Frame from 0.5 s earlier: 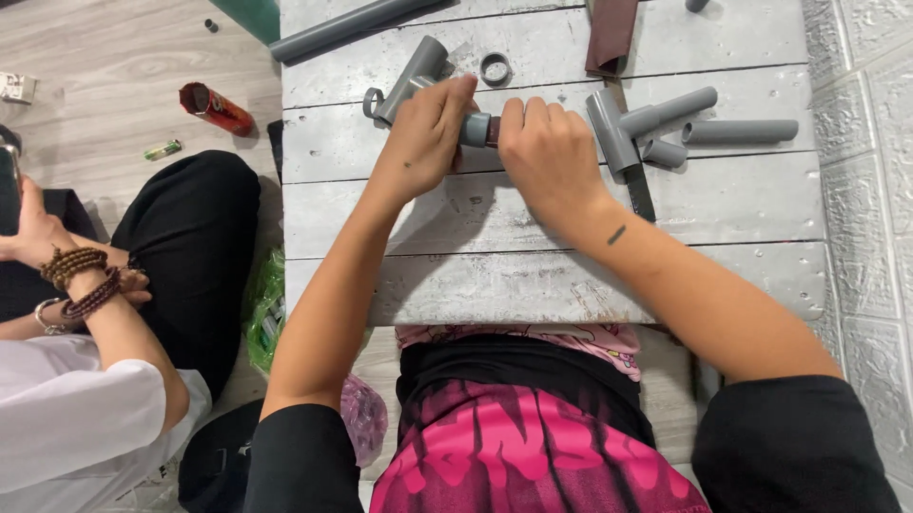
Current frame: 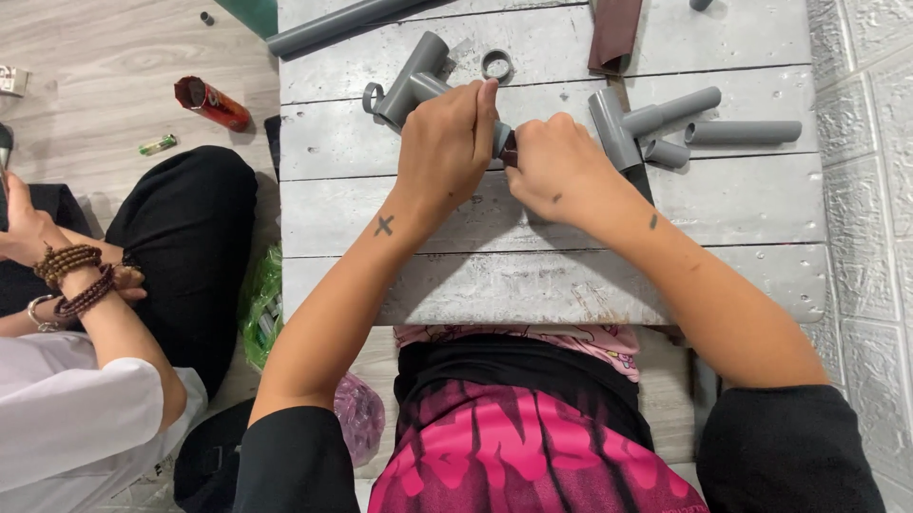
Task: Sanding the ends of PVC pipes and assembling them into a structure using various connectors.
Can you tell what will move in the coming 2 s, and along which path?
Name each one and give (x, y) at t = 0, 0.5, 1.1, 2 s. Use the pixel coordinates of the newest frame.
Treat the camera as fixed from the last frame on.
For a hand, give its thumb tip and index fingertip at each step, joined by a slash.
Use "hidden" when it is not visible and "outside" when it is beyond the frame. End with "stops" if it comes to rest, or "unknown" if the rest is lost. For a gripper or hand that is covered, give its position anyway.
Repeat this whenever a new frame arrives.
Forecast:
rolled dark red sandpaper: (509, 148) (507, 171) (508, 168) (490, 129)
left hand: (487, 86)/(479, 124) (486, 138)/(481, 145) (491, 100)/(469, 150) (462, 69)/(450, 122)
right hand: (523, 169)/(535, 172) (482, 208)/(523, 215) (499, 199)/(516, 222) (508, 142)/(511, 101)

